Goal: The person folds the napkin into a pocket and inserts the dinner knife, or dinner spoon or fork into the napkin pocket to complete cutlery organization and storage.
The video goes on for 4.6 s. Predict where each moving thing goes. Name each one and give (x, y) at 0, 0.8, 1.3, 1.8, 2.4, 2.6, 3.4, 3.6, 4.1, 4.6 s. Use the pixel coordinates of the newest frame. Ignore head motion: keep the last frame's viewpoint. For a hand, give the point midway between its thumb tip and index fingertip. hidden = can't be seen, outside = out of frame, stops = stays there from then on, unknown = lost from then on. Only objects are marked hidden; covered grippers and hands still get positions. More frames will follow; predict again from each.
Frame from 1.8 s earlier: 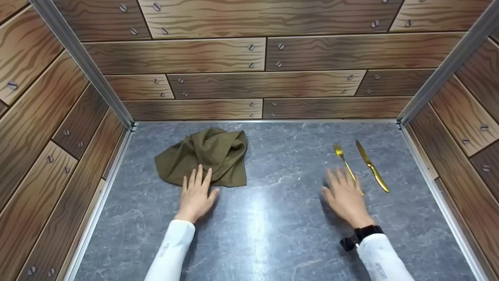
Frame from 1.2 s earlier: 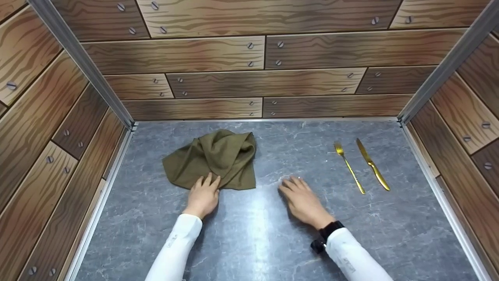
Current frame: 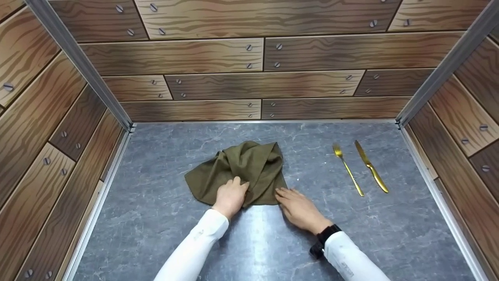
olive green cloth napkin: (241, 173) (249, 184) (258, 186) (262, 187) (260, 189) (259, 189) (262, 189) stops
left hand: (254, 189) (252, 201) (239, 176) (225, 154) (217, 146) (212, 145) (237, 183) (236, 188) (228, 189) (223, 183)
right hand: (284, 202) (299, 195) (312, 186) (316, 181) (314, 175) (311, 173) (296, 194) (296, 196) (304, 188) (310, 181)

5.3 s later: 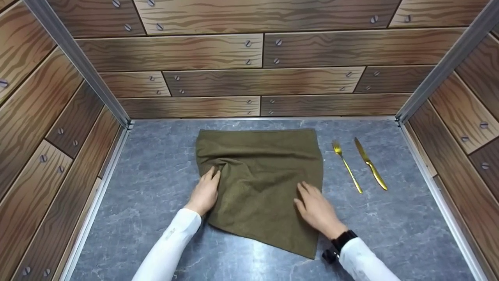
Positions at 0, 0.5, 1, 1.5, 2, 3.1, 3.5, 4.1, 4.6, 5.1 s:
left hand: (226, 181) (227, 180) (225, 178) (218, 180) (210, 183) (211, 196) (215, 208) (227, 216) (231, 195) (228, 193)
right hand: (303, 193) (304, 195) (309, 192) (310, 192) (310, 192) (312, 195) (312, 198) (318, 202) stops

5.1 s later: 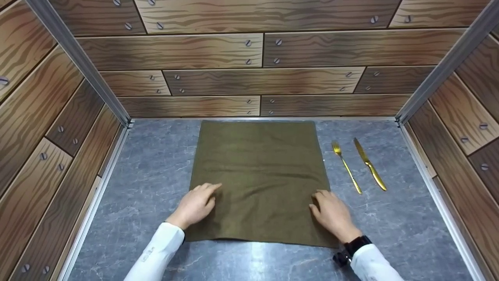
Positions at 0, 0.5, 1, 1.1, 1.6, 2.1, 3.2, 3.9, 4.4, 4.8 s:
left hand: (227, 193) (223, 213) (225, 214) (225, 211) (235, 172) unknown
right hand: (317, 202) (319, 203) (322, 205) (321, 202) (307, 170) (308, 170) unknown

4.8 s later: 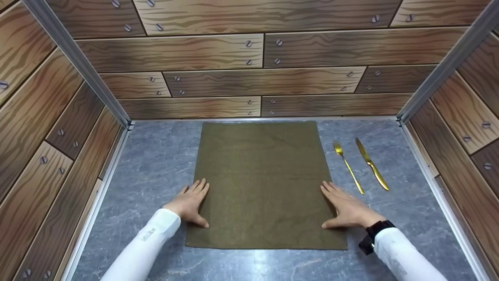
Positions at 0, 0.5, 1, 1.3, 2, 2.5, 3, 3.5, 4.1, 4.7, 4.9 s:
right hand: (326, 207) (328, 207) (330, 209) (332, 210) (330, 188) (323, 155) (325, 154) (323, 155) stops

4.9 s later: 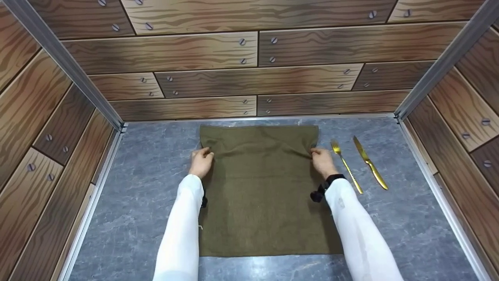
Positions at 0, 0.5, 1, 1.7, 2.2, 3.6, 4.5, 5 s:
olive green cloth napkin: (264, 185) (263, 185) (264, 185) (263, 185) (263, 187) (264, 187) (265, 175) (264, 172)
left hand: (219, 154) (215, 153) (214, 150) (211, 146) (209, 140) (206, 130) (201, 119) (198, 129)
right hand: (318, 154) (318, 152) (321, 144) (320, 142) (321, 137) (333, 129) (334, 119) (336, 127)

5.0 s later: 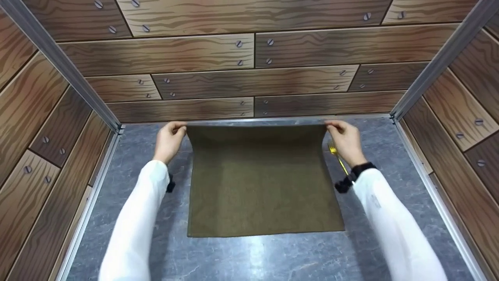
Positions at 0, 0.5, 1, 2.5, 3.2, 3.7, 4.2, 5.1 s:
olive green cloth napkin: (261, 173) (262, 186) (264, 194) (265, 199) (265, 199) (263, 195) (261, 190) (262, 190)
left hand: (195, 130) (194, 166) (198, 204) (204, 236) (203, 237) (203, 233) (202, 226) (202, 226)
right hand: (332, 128) (339, 161) (344, 199) (343, 229) (346, 232) (342, 226) (340, 220) (340, 220)

